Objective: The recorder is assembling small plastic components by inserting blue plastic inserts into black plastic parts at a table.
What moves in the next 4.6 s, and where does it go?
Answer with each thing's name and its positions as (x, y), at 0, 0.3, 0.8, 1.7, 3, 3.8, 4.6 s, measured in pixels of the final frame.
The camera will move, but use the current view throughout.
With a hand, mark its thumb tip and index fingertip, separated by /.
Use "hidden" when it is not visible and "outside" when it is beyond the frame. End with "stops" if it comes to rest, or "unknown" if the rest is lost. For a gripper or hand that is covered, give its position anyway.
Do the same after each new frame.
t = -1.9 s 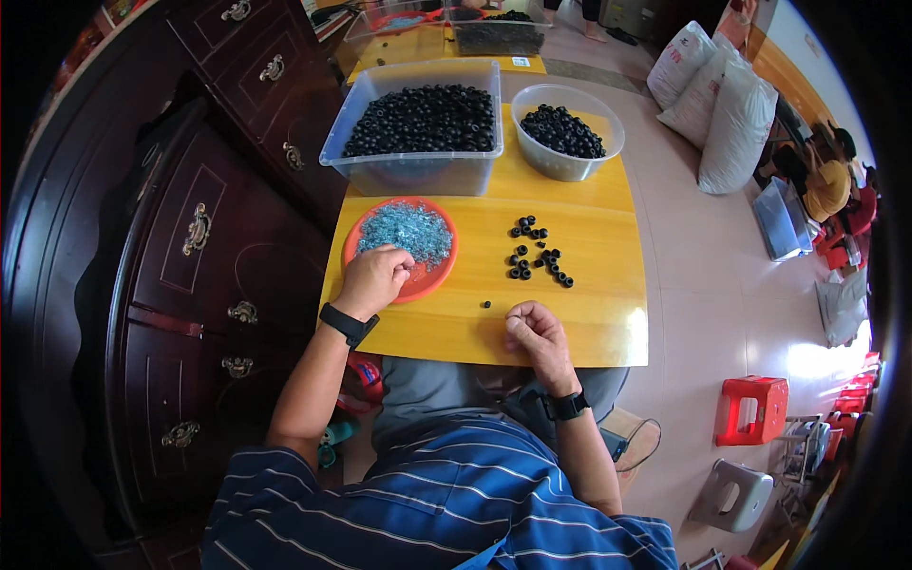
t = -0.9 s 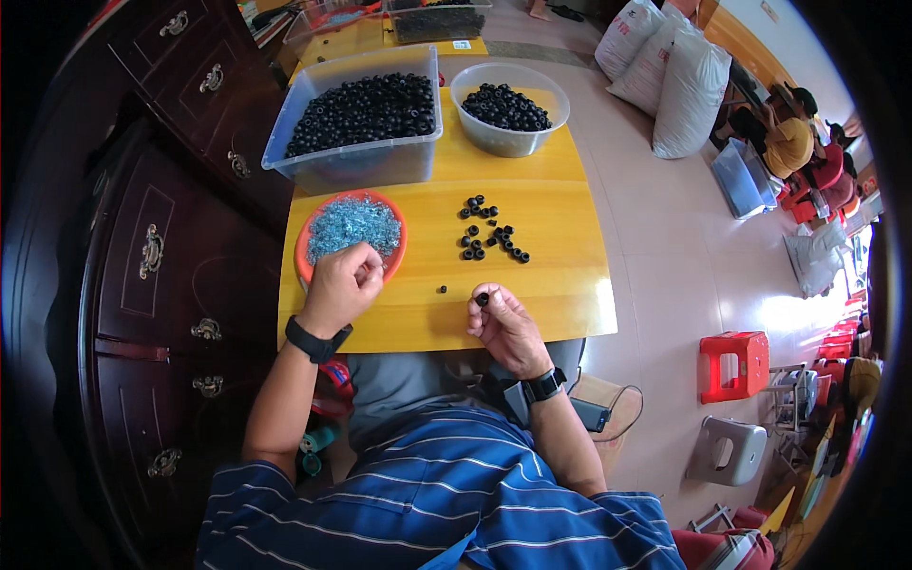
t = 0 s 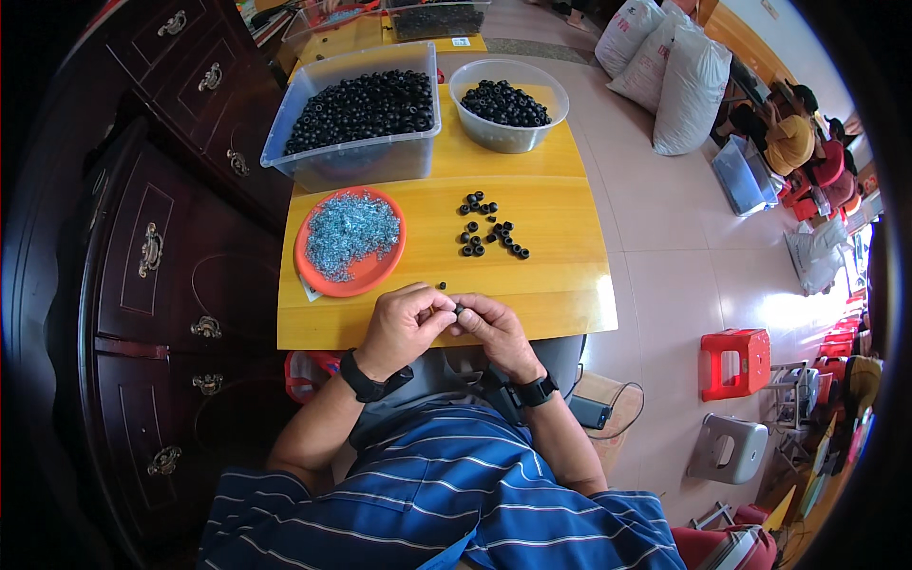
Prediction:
black plastic cap: (459, 309) (455, 311) (483, 295) (481, 296) stops
left hand: (449, 312)/(447, 309) (449, 317)/(452, 305) (332, 514)/(338, 495) outside (431, 380)/(433, 357) (437, 289)/(437, 277) (453, 312)/(456, 297)
right hand: (461, 312)/(446, 302) (462, 312)/(449, 297) (494, 294)/(480, 286) (493, 300)/(484, 286) stops

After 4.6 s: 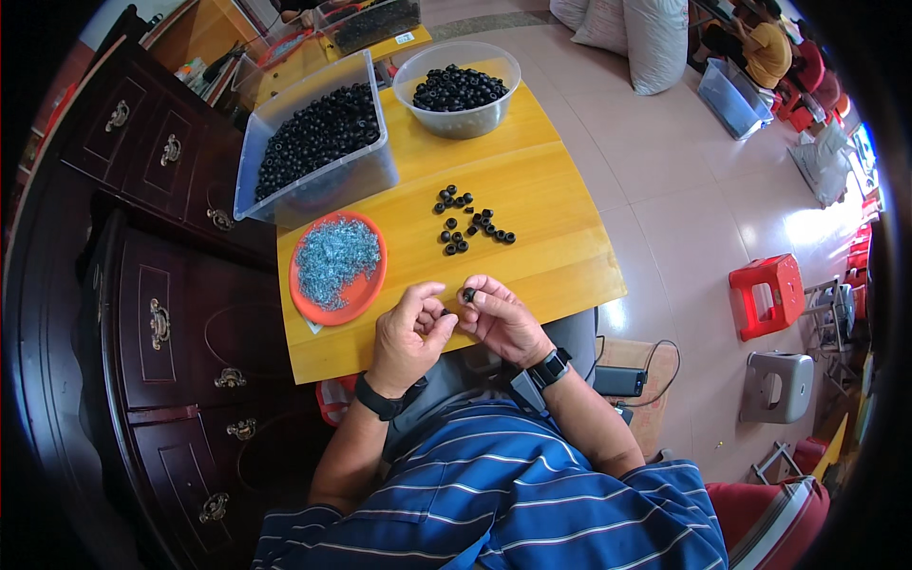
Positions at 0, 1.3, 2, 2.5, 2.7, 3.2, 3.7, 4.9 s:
black plastic cap: (467, 295) (455, 303) (449, 325) (449, 318) (451, 315) (450, 318) stops
left hand: (448, 316)/(447, 300) (447, 316)/(444, 306) (445, 333)/(447, 318) (444, 331)/(438, 322) (446, 330)/(440, 320) (450, 333)/(443, 319) (447, 334)/(450, 311) (456, 340)/(454, 318)
right hand: (481, 295)/(470, 284) (466, 302)/(454, 291) (457, 320)/(452, 300) (458, 317)/(453, 308) (461, 312)/(450, 302) (460, 314)/(446, 305) (459, 311)/(461, 305) (463, 317)/(466, 312)

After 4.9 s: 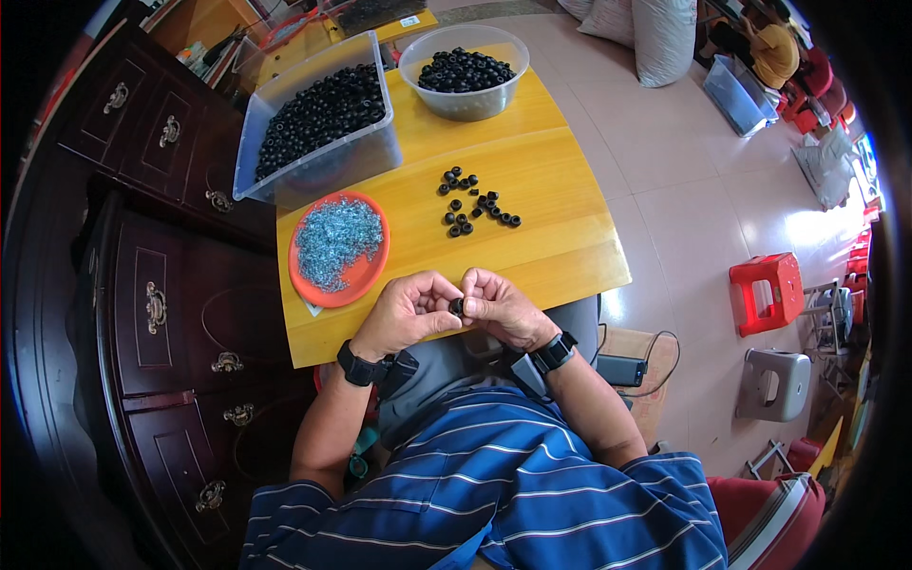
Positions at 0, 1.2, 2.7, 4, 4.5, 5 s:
left hand: (460, 323)/(457, 301) (445, 308)/(441, 302) (450, 327)/(446, 311) (461, 319)/(457, 298) (456, 317)/(452, 294) (441, 307)/(443, 295)
right hand: (467, 300)/(469, 296) (462, 292)/(458, 287) (455, 308)/(462, 295) (461, 295)/(462, 287) (463, 291)/(456, 284) (447, 309)/(444, 294)

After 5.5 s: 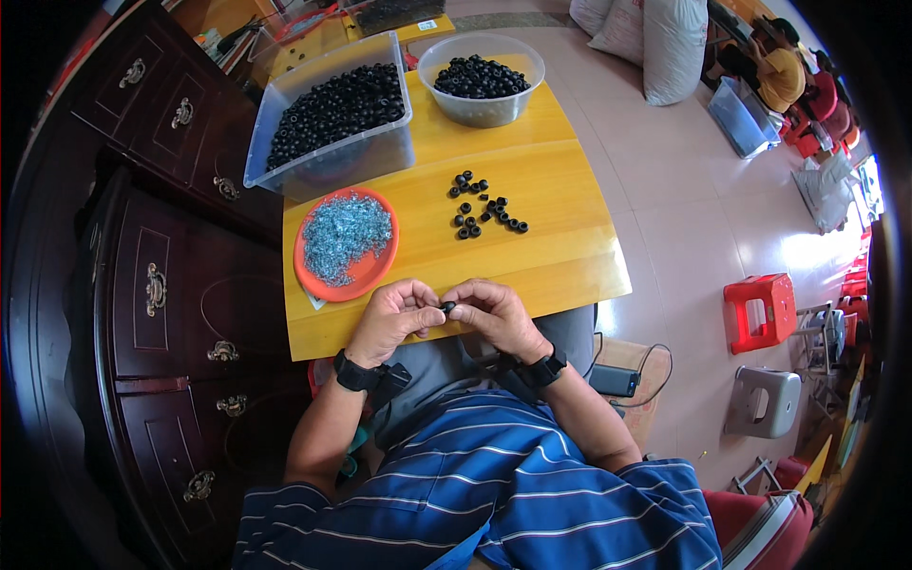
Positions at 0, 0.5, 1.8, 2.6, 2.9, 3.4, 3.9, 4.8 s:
right hand: (450, 313)/(444, 302) (454, 305)/(445, 292) (464, 295)/(448, 287) (465, 292)/(450, 289) (469, 291)/(451, 286) (469, 289)/(451, 284) (468, 293)/(456, 287) (471, 289)/(463, 287)

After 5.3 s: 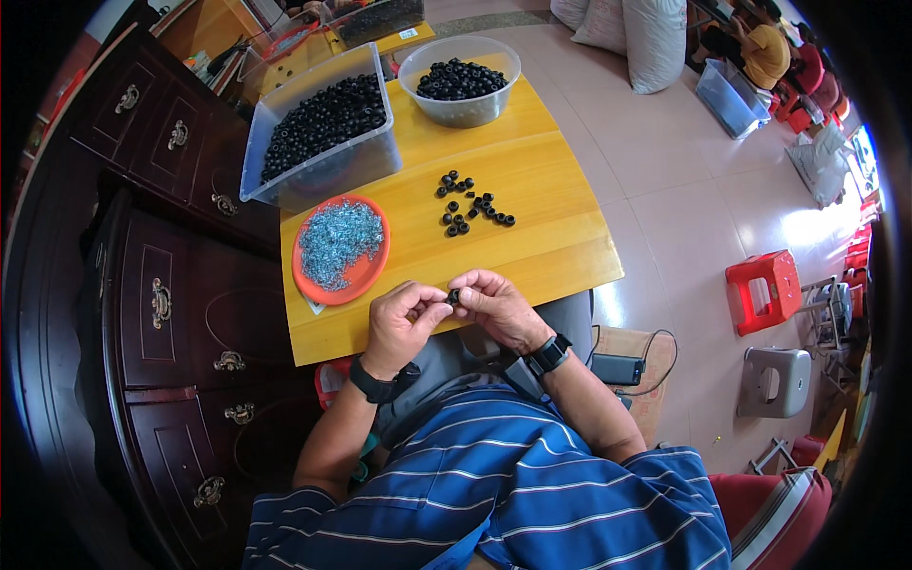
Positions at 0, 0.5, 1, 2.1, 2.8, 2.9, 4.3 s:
left hand: (445, 308)/(440, 296) (454, 326)/(458, 304) (451, 315)/(453, 300) (433, 318)/(425, 296) (375, 266)/(378, 263) (376, 266)/(378, 264) (383, 283)/(375, 275)
right hand: (464, 289)/(453, 284) (463, 303)/(458, 290) (459, 299)/(461, 290) (462, 286)/(465, 283) (466, 78)/(473, 78) (467, 77)/(473, 76) (473, 260)/(469, 261)

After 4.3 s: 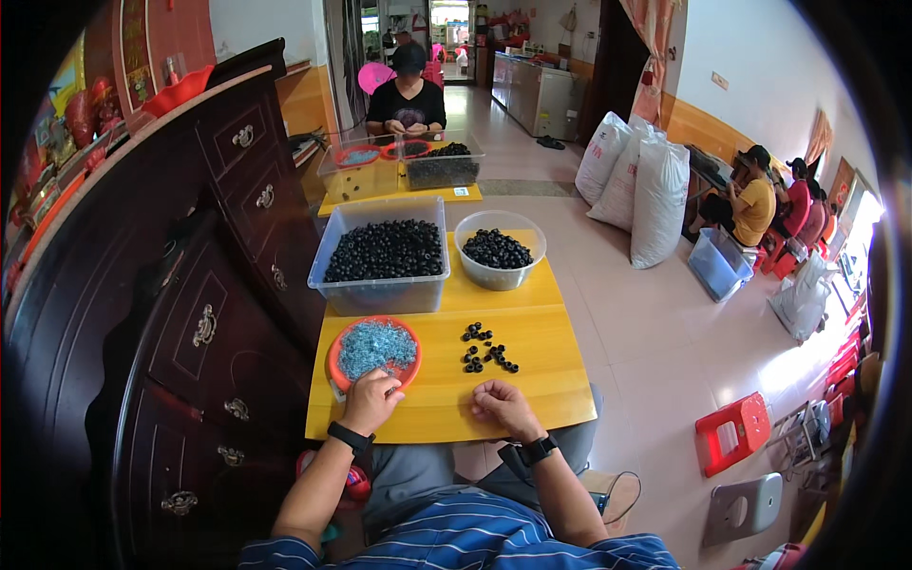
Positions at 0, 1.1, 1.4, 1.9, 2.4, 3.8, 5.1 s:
black plastic cap: (513, 368) (513, 368) (513, 368) (513, 368) (513, 368) (511, 365) (487, 388)
tiny blue insert: hidden (383, 373) (388, 370) (380, 372) (380, 377) hidden (477, 388)
left hand: (400, 395)/(396, 387) (376, 376)/(379, 368) (382, 375)/(383, 359) (380, 380)/(378, 369) (377, 381)/(379, 381) (420, 430)/(419, 431) (470, 390)/(470, 385)
right hand: (478, 394)/(475, 395) (458, 396)/(454, 395) (406, 381)/(402, 382) (385, 372)/(385, 380) (383, 371)/(383, 376) (509, 371)/(514, 362) (487, 399)/(486, 383)

